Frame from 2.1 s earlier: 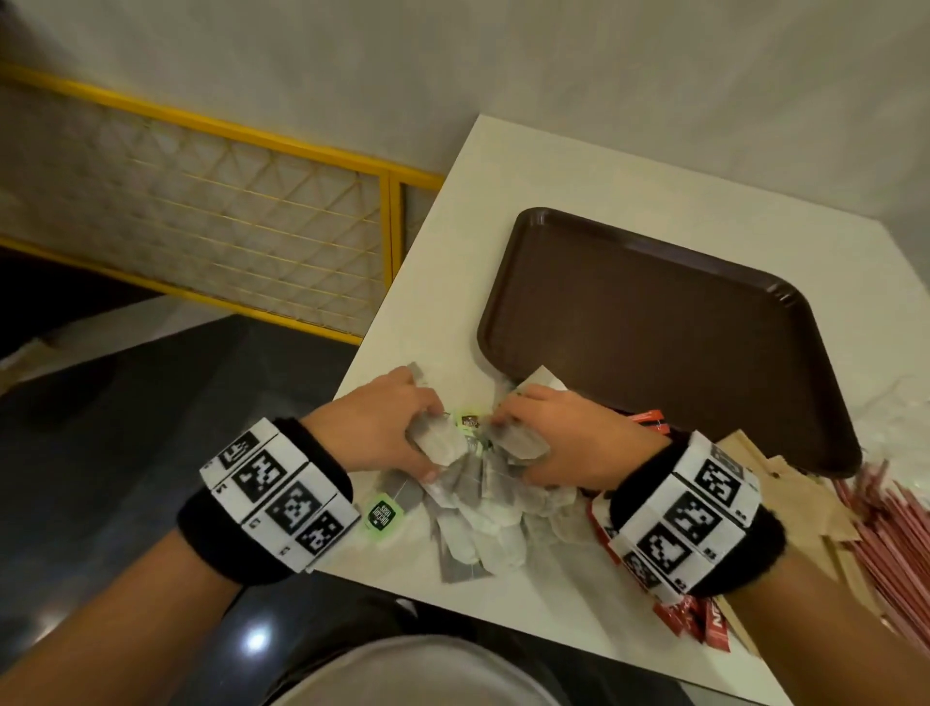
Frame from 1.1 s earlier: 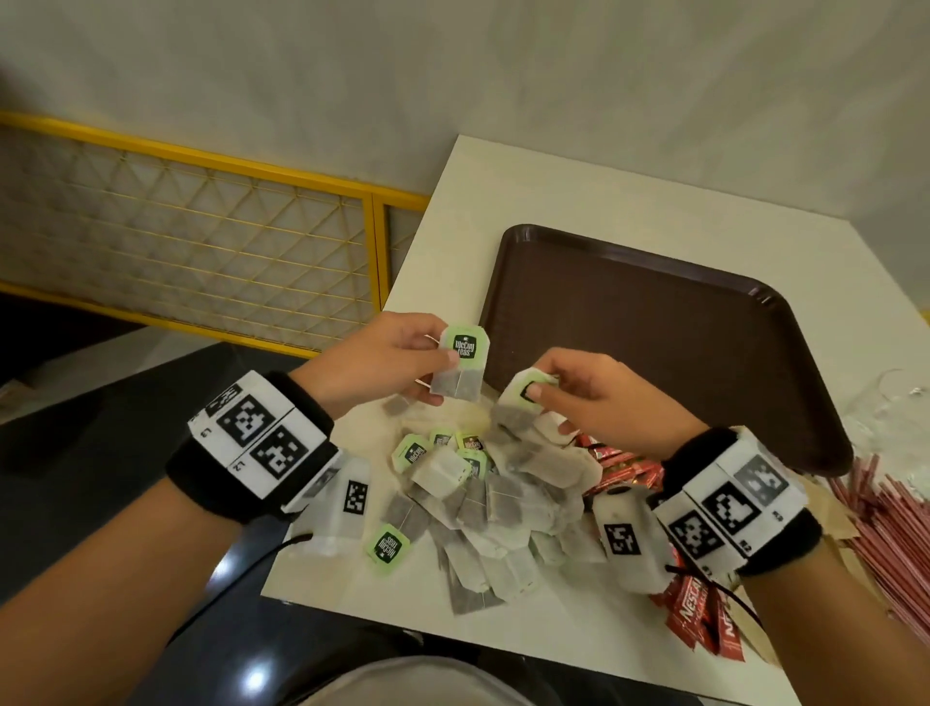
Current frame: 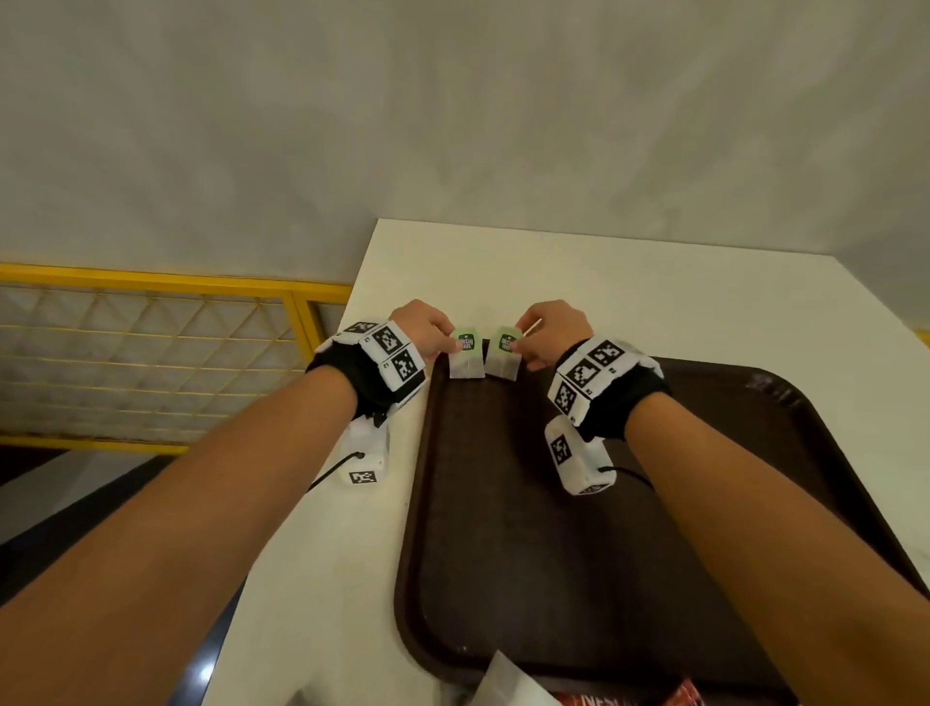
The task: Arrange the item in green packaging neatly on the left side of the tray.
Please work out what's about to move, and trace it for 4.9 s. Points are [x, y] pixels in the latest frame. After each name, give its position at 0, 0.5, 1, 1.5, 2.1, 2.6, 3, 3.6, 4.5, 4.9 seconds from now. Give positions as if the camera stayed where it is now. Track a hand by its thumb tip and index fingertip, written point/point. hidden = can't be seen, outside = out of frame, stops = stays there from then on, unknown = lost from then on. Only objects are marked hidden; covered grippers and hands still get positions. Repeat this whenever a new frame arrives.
green-tagged tea bag: [466, 354] [473, 356] [475, 349] [475, 345] [473, 334] stops
green-tagged tea bag: hidden hidden hidden hidden hidden hidden outside outside [455, 391] [470, 367]
green-tagged tea bag: hidden hidden hidden hidden hidden outside outside outside [513, 400] [508, 370]
left hand: [465, 344]/[454, 337] [465, 378]/[460, 355] [470, 365]/[462, 356] [471, 364]/[462, 358] [489, 575]/[483, 559] outside outside [395, 682]/[439, 651] [445, 376]/[449, 360] [461, 353]/[458, 346]
right hand: [511, 347]/[516, 336] [507, 360]/[512, 346] [515, 364]/[500, 356] [510, 376]/[510, 351] [476, 534]/[474, 507] outside outside outside [523, 395]/[518, 377] [515, 366]/[522, 354]

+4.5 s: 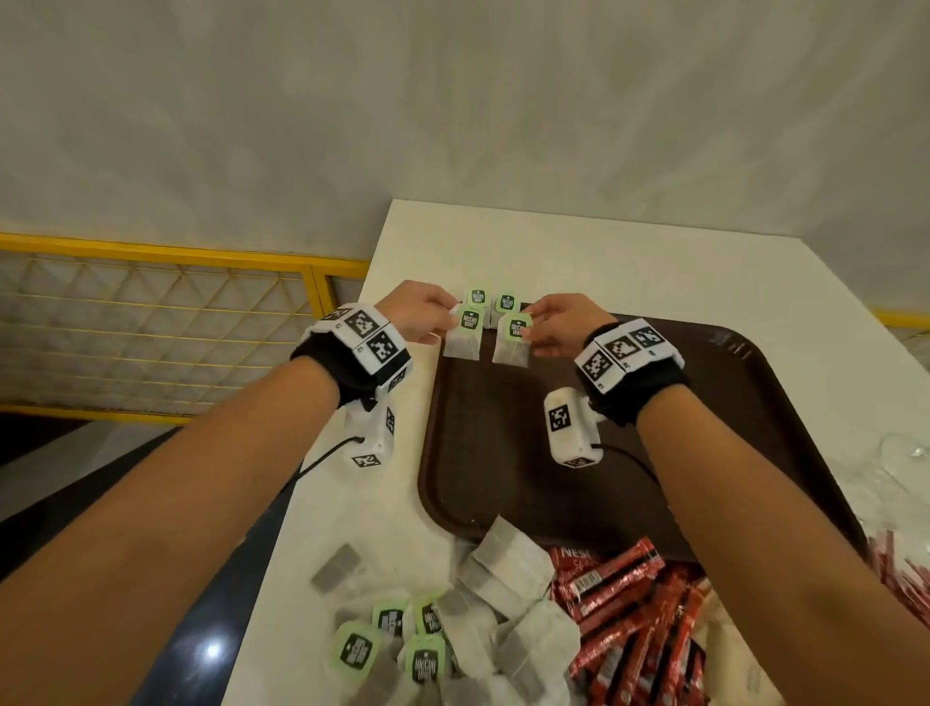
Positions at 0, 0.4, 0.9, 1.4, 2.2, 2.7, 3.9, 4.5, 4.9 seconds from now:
green-tagged tea bag: [465, 332] [473, 325] [471, 322] [475, 319] [479, 315] [476, 305] stops
green-tagged tea bag: [513, 339] [506, 326] [503, 323] [503, 321] [505, 317] [504, 308] stops
green-tagged tea bag: hidden hidden hidden hidden hidden hidden [457, 555] [446, 402] [468, 341]
green-tagged tea bag: hidden hidden hidden hidden hidden hidden [524, 563] [505, 401] [513, 347]
left hand: [457, 319]/[460, 309] [469, 308]/[467, 302] [471, 300]/[458, 289] [473, 336]/[465, 314] [479, 324]/[468, 310] [457, 566]/[467, 548] [445, 525]/[455, 512] [431, 394]/[432, 389] [455, 335]/[454, 329]
right hand: [521, 336]/[517, 323] [515, 319]/[521, 307] [509, 318]/[524, 307] [498, 334]/[519, 318] [505, 319]/[523, 303] [472, 492]/[476, 472] [528, 558]/[509, 546] [508, 405]/[514, 388] [520, 349]/[525, 339]

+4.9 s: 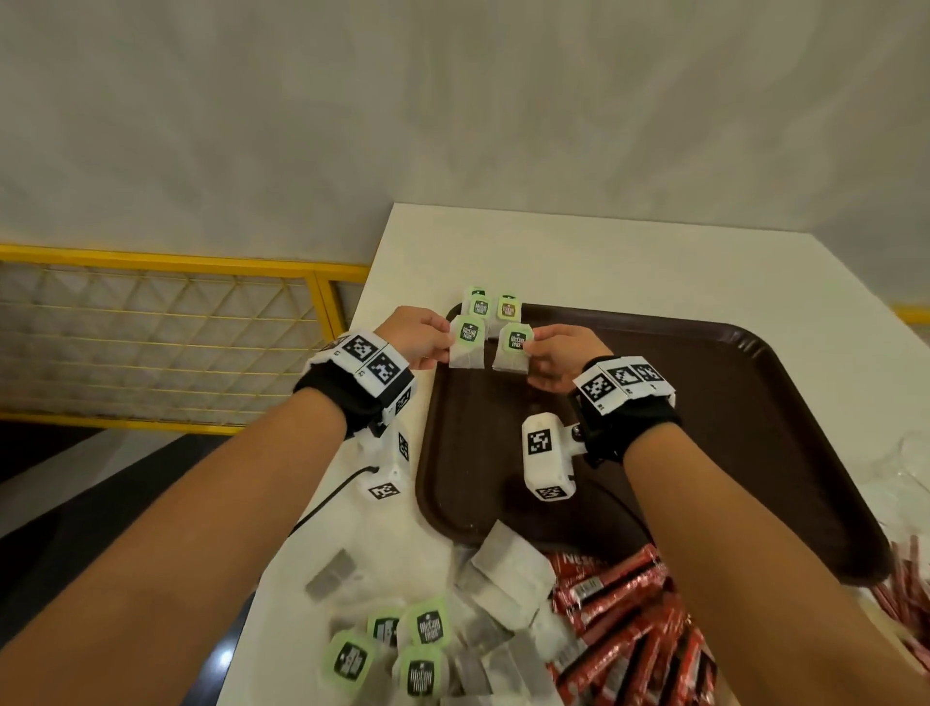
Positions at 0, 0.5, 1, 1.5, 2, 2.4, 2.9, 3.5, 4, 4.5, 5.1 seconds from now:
green-tagged tea bag: [466, 342] [472, 323] [473, 329] [473, 328] [473, 327] [471, 328] [472, 319] stops
green-tagged tea bag: [513, 348] [504, 329] [505, 332] [503, 330] [503, 330] [502, 332] [502, 321] stops
green-tagged tea bag: hidden hidden hidden hidden hidden hidden [430, 625] [431, 611] [443, 613] [423, 515] [443, 366]
green-tagged tea bag: hidden hidden hidden hidden hidden hidden hidden [488, 588] [493, 599] [479, 572] [513, 371]
pair of red coffee sachets: hidden hidden hidden hidden hidden hidden hidden [623, 503] [581, 460] hidden hidden
left hand: [453, 336]/[452, 331] [457, 316]/[459, 310] [472, 343]/[462, 312] [470, 343]/[457, 318] [472, 343]/[452, 310] [475, 348]/[460, 328] [478, 317]/[466, 284] [430, 646]/[432, 586] [449, 619]/[444, 607] [426, 502]/[433, 490] [434, 362]/[442, 341]
right hand: [520, 350]/[525, 339] [517, 329]/[520, 321] [494, 343]/[521, 324] [498, 344]/[516, 322] [507, 330]/[522, 320] [522, 331]/[516, 320] [505, 327]/[504, 315] [485, 589]/[502, 522] [515, 577]/[524, 562] [509, 532]/[486, 528] [523, 364]/[518, 363]

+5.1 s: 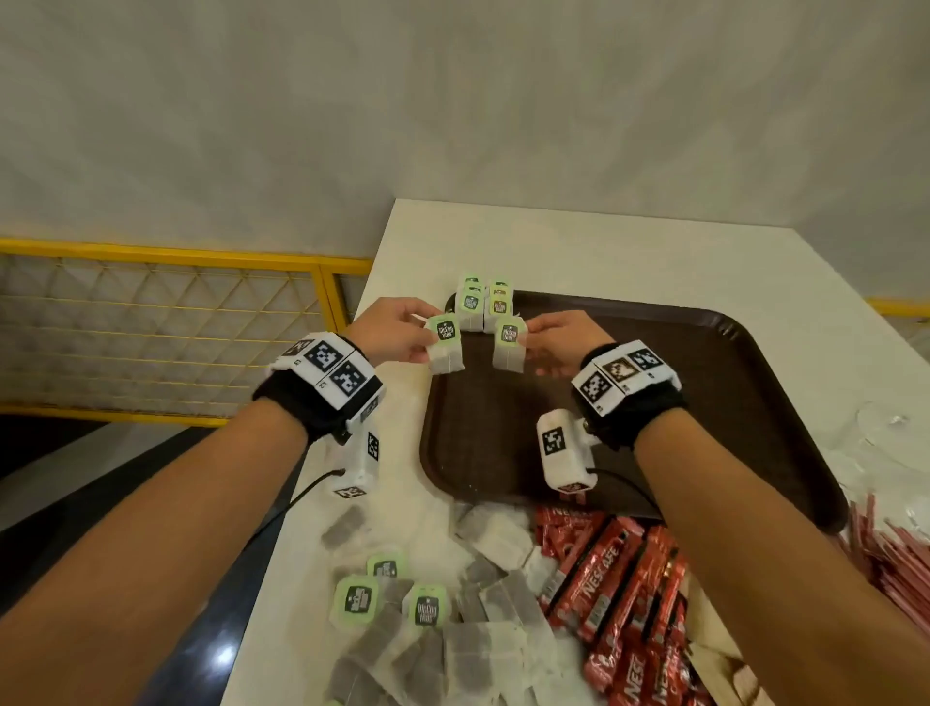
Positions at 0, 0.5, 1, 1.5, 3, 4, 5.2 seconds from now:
green-tagged tea bag: [445, 344] [471, 322] [467, 324] [469, 322] [470, 309] stops
green-tagged tea bag: [509, 344] [500, 323] [496, 326] [497, 323] [499, 313] stops
green-tagged tea bag: hidden hidden hidden hidden [471, 543] [463, 525] [466, 325]
green-tagged tea bag: hidden hidden hidden hidden [497, 540] [501, 501] [507, 336]
left hand: [437, 339]/[444, 320] [468, 307]/[468, 297] [470, 304]/[461, 290] [468, 345]/[460, 319] [474, 562]/[496, 519] [468, 520]/[476, 501] [454, 324]/[456, 319]
right hand: [518, 341]/[513, 340] [507, 316]/[513, 309] [505, 318]/[512, 310] [495, 344]/[511, 324] [494, 582]/[500, 551] [508, 487]/[493, 480] [510, 340]/[508, 339]

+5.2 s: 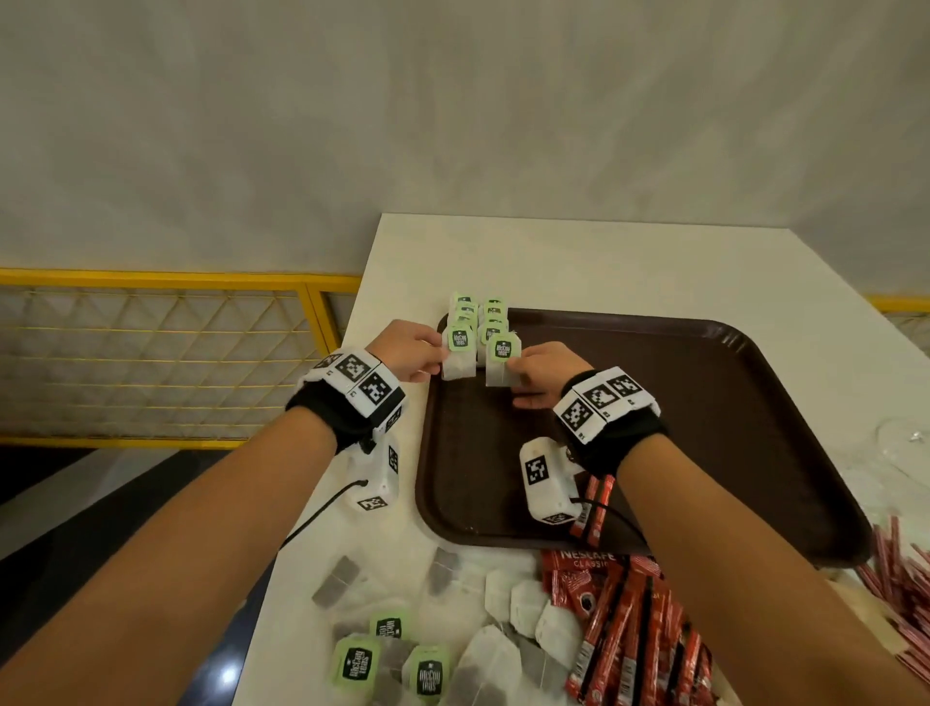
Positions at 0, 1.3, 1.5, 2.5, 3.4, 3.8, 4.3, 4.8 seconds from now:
green-tagged tea bag: [503, 360] [492, 356] [492, 355] [491, 344] stops
green-tagged tea bag: hidden hidden hidden hidden [462, 618] [438, 571] [431, 476] [453, 374]
green-tagged tea bag: hidden hidden hidden hidden [497, 699] [499, 672] [499, 476] [498, 378]
left hand: [446, 351]/[448, 346] [456, 375]/[453, 341] [456, 375]/[453, 343] [464, 589]/[465, 566] [453, 603]/[444, 609] [421, 564]/[435, 549] [419, 470]/[426, 453] [437, 370]/[440, 354]
right hand: [506, 365]/[505, 362] [496, 357]/[506, 352] [497, 357]/[504, 353] [448, 503]/[439, 486] outside/[490, 680] outside/[494, 690] [498, 464]/[492, 462] [506, 386]/[504, 367]

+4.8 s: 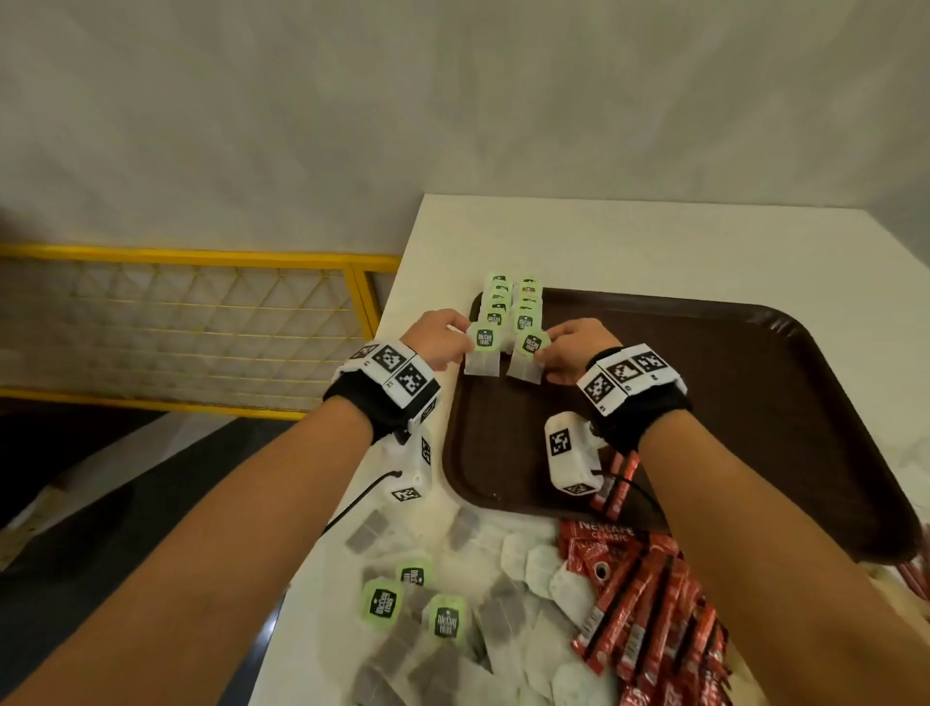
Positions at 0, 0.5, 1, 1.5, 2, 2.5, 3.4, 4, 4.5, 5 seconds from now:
green-tagged tea bag: hidden hidden hidden hidden hidden hidden hidden [462, 676] [437, 526] [410, 483]
green-tagged tea bag: hidden hidden hidden hidden hidden hidden hidden hidden [470, 696] [466, 613]
left hand: [469, 344]/[472, 330] [475, 330]/[477, 319] [490, 367]/[477, 322] [489, 363]/[488, 331] [479, 371]/[478, 337] [486, 359]/[476, 331] [496, 491]/[489, 465] outside/[484, 659] [431, 536]/[442, 522] [409, 464]/[408, 478]
right hand: [536, 363]/[535, 345] [525, 351]/[534, 337] [525, 360]/[540, 346] [523, 357]/[538, 346] [522, 376]/[536, 357] [555, 358]/[575, 350] [636, 545]/[612, 495] outside/[483, 638] outside/[437, 677] [457, 609]/[448, 596]

